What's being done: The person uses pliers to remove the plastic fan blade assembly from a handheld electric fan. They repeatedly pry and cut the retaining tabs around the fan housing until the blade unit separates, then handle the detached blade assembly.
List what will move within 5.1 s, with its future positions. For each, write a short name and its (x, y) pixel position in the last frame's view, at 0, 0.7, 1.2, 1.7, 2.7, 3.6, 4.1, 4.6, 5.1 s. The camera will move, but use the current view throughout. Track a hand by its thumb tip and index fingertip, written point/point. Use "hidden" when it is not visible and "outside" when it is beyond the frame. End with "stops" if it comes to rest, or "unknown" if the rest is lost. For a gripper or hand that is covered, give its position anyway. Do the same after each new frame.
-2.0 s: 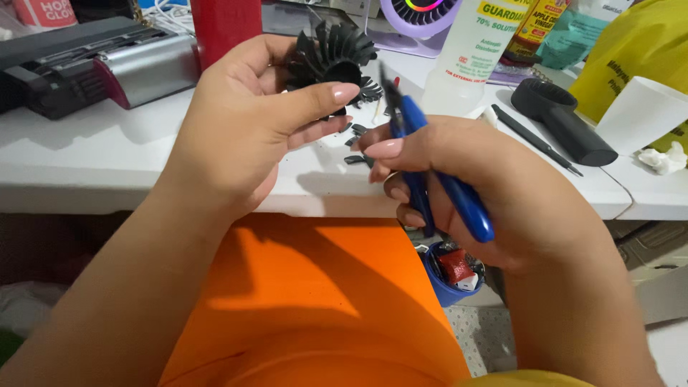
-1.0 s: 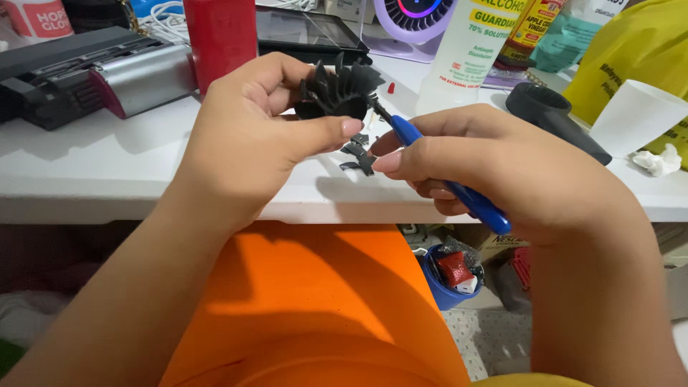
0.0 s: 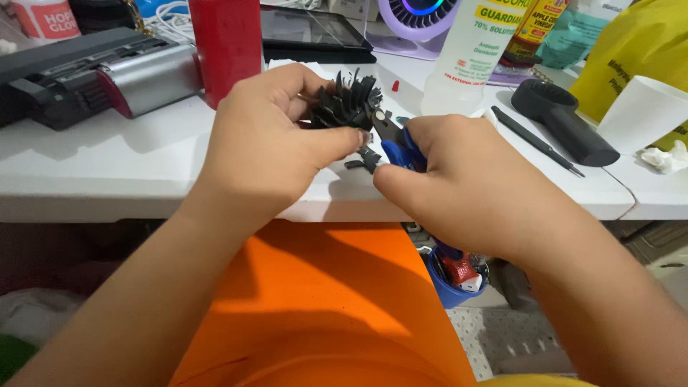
black plastic fan blade wheel: (346, 104) (343, 88) (348, 93) (344, 115) (358, 97) (358, 98) (362, 118) (343, 99) (321, 104)
blue-handled cutting pliers: (411, 167) (427, 153) (429, 161) (419, 175) (423, 177) (447, 172) (502, 130) (450, 146) (416, 160)
left hand: (356, 138)/(341, 111) (348, 102)/(345, 86) (356, 128)/(360, 94) (356, 136)/(349, 94) (360, 86)/(349, 91) (371, 96)/(385, 63) (370, 125)/(378, 91) (335, 69)/(353, 56) (334, 117)/(315, 40)
right hand: (389, 177)/(425, 184) (388, 151)/(402, 161) (383, 155)/(402, 174) (390, 186)/(419, 190) (387, 161)/(384, 185) (414, 149)/(456, 177) (517, 53)/(528, 92) (436, 101)/(437, 141) (397, 135)/(376, 149)

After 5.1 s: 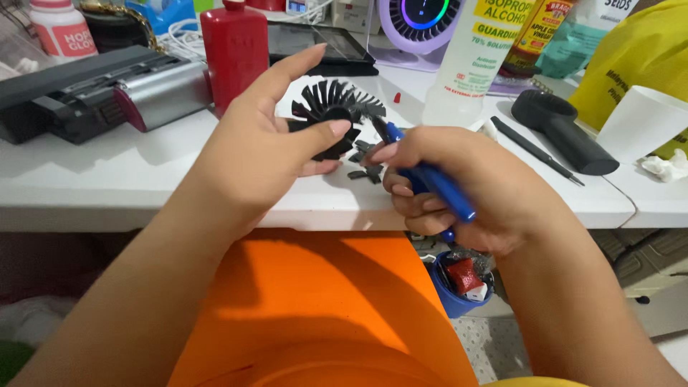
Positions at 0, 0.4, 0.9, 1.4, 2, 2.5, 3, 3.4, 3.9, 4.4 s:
black plastic fan blade wheel: (327, 118) (321, 116) (321, 116) (328, 119) (329, 122) (322, 120) (319, 104) (323, 115) (328, 120) (334, 124)
blue-handled cutting pliers: (417, 170) (415, 173) (417, 178) (406, 177) (427, 172) (424, 161) (433, 141) (420, 166) (424, 169) (419, 172)
left hand: (339, 131)/(322, 60) (334, 120)/(327, 96) (335, 122)/(331, 95) (347, 137)/(352, 120) (345, 144)/(343, 130) (337, 128)/(334, 122) (323, 108)/(310, 95) (334, 120)/(329, 98) (341, 131)/(339, 105) (346, 151)/(349, 115)
right hand: (399, 147)/(379, 159) (394, 131)/(399, 159) (395, 129)/(393, 159) (383, 149)/(389, 177) (413, 133)/(371, 165) (422, 114)/(371, 143) (431, 87)/(371, 131) (403, 118)/(369, 154) (406, 140)/(376, 163) (403, 152)/(380, 172)

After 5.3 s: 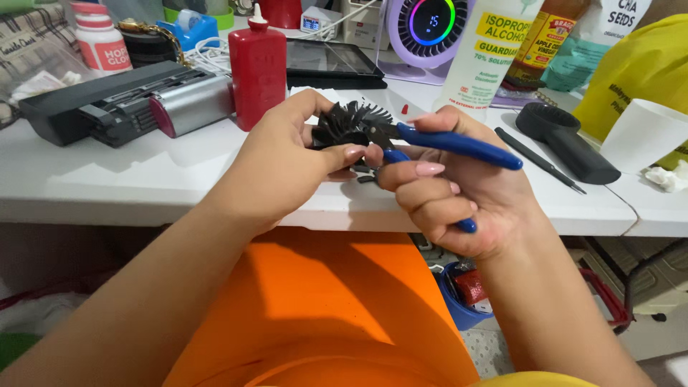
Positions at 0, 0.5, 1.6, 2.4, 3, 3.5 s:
blue-handled cutting pliers: (432, 159) (433, 167) (419, 183) (443, 151) (426, 184) (419, 186)
left hand: (357, 148)/(347, 124) (351, 128)/(334, 104) (361, 155)/(364, 143) (373, 149)/(360, 150) (356, 137)/(357, 125) (357, 156)/(366, 134)
right hand: (429, 117)/(388, 151) (430, 130)/(392, 171) (390, 158)/(393, 182) (438, 112)/(395, 140) (401, 147)/(401, 177) (395, 164)/(400, 188)

